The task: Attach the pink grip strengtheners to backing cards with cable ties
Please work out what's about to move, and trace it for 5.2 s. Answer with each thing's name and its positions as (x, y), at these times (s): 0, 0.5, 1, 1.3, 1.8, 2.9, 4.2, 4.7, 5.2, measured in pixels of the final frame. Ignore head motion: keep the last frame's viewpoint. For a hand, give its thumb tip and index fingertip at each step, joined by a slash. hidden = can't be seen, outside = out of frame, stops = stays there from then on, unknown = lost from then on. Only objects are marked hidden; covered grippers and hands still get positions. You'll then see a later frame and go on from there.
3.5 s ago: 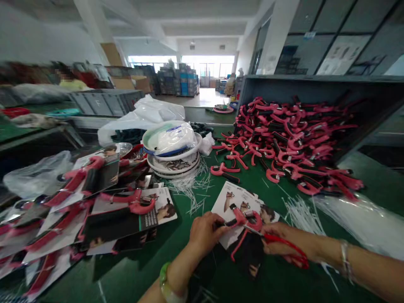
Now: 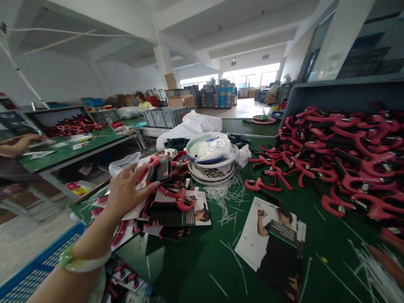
pink grip strengthener tied to card: (149, 174) (174, 164) stops
printed backing card: (273, 244) (272, 242) (272, 240) (272, 242) (288, 243) (275, 226) (303, 257) (296, 246) (250, 214)
white cable tie: hidden hidden hidden hidden outside (312, 231) hidden hidden (263, 220)

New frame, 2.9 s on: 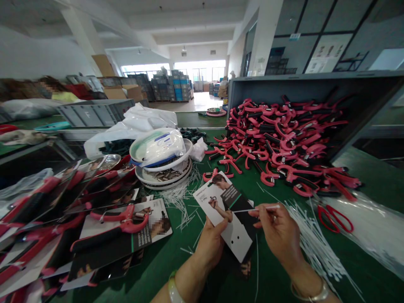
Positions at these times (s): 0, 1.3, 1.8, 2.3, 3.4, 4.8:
printed backing card: (226, 215) (246, 240) (241, 230) (202, 213) (233, 218) (234, 223)
white cable tie: (252, 210) hidden hidden (213, 215) (227, 213) hidden
left hand: (229, 219)/(220, 205) (235, 232)/(229, 237) (223, 221)/(223, 230) (205, 212)/(205, 214) (225, 216)/(224, 220) (221, 226)/(216, 210)

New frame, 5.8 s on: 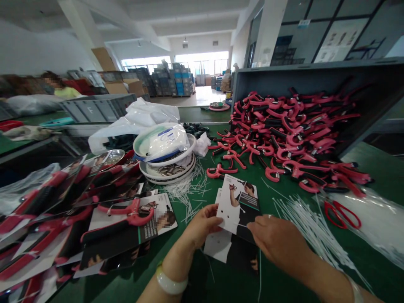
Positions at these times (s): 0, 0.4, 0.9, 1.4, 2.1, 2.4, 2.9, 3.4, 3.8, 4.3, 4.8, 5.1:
printed backing card: (240, 210) (239, 209) (243, 209) (246, 217) (242, 205) (247, 199) (248, 201) (237, 206) (232, 211) (235, 213) (241, 216) (241, 216)
pink grip strengthener: (218, 172) (218, 172) (218, 172) (218, 172) (218, 172) (218, 172) (218, 172) (218, 172) (218, 172) (218, 172) (223, 176) (231, 152)
white cable tie: (244, 226) (244, 225) (247, 191) (244, 201) (239, 221) (242, 211) (248, 223) (246, 215) (227, 226) (232, 230) (240, 233) (240, 233)
left hand: (226, 222)/(225, 207) (225, 222)/(224, 206) (228, 215)/(228, 211) (246, 237)/(244, 239) (242, 222)/(242, 217) (240, 210)/(240, 212) (252, 217)/(247, 223) (239, 211)/(233, 209) (227, 228)/(227, 229) (216, 206)/(214, 212) (227, 230)/(224, 211) (229, 231)/(225, 211)
right hand: (256, 228)/(252, 233) (260, 226)/(255, 234) (246, 221)/(239, 220) (261, 241)/(245, 233) (256, 231)/(248, 215) (261, 226)/(256, 211) (260, 229)/(256, 213) (251, 239)/(245, 222) (240, 242)/(230, 228) (249, 203)/(250, 197) (229, 174)/(227, 172) (240, 158)/(242, 163)

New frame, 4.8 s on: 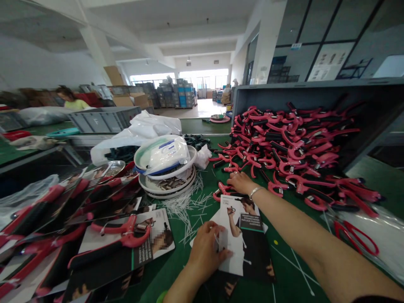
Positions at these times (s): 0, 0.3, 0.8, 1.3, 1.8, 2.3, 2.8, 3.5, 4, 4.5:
printed backing card: (244, 237) (244, 237) (239, 237) (240, 237) (241, 243) (241, 243) (241, 243) (237, 229) (244, 236) (249, 239)
pink grip strengthener: (224, 190) (230, 167) (240, 235) (233, 238) (243, 238) (241, 240) (238, 239) (239, 228) (242, 233) (249, 237)
left hand: (229, 254)/(225, 230) (231, 255)/(226, 231) (229, 253)/(224, 226) (214, 231)/(218, 212) (242, 222)/(246, 223) (239, 228)/(245, 228) (239, 233)/(246, 229) (240, 232)/(239, 221) (244, 234)/(236, 222) (248, 232)/(240, 221)
right hand: (230, 188)/(228, 186) (241, 173)/(243, 177) (246, 230)/(239, 237) (248, 254)/(243, 239) (244, 233)/(242, 237) (240, 233)/(242, 240) (240, 232)/(245, 240) (242, 220)/(239, 221) (249, 243)/(245, 248) (255, 249)/(253, 252)

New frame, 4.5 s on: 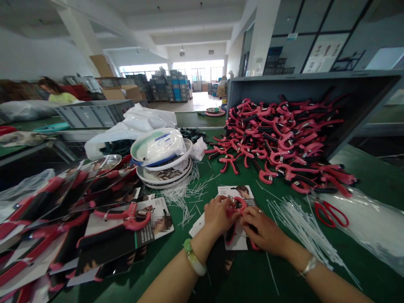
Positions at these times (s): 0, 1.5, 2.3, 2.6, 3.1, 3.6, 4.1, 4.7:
white cable tie: hidden (236, 227) (237, 227) (241, 231) (243, 224) (246, 228) (249, 232) (248, 230)
left hand: (239, 213)/(233, 205) (227, 228)/(233, 230) (235, 231)/(239, 230) (237, 233)/(244, 234) (240, 236)/(244, 234) (241, 231)/(246, 228) (239, 234)/(242, 231) (239, 232)/(243, 226)
right hand: (245, 226)/(243, 229) (238, 228)/(236, 232) (239, 233)/(237, 230) (243, 231)/(247, 244) (243, 228)/(245, 240) (249, 229)/(253, 242) (255, 228)/(258, 242) (256, 234)/(255, 240)

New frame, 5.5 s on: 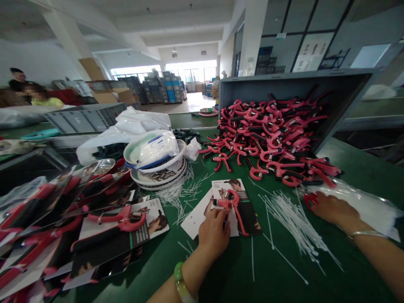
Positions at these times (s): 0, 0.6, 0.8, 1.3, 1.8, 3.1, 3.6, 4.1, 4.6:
red-handled scissors: (320, 208) (326, 213) (302, 231) (255, 222) (260, 224) (262, 225) (313, 206) (331, 212) (331, 212)
printed backing card: (235, 208) (236, 209) (237, 210) (234, 209) (234, 212) (233, 215) (161, 208) (62, 198) (62, 198)
pink grip strengthener: (230, 205) (233, 204) (233, 205) (231, 205) (232, 207) (230, 208) (159, 201) (59, 192) (59, 192)
printed backing card: (205, 221) (205, 221) (205, 221) (205, 221) (205, 221) (205, 221) (205, 221) (205, 221) (215, 210)
left hand: (226, 221)/(229, 210) (234, 212)/(233, 212) (229, 209)/(229, 216) (229, 214)/(229, 219) (223, 209)/(224, 214) (215, 216)/(215, 211) unknown

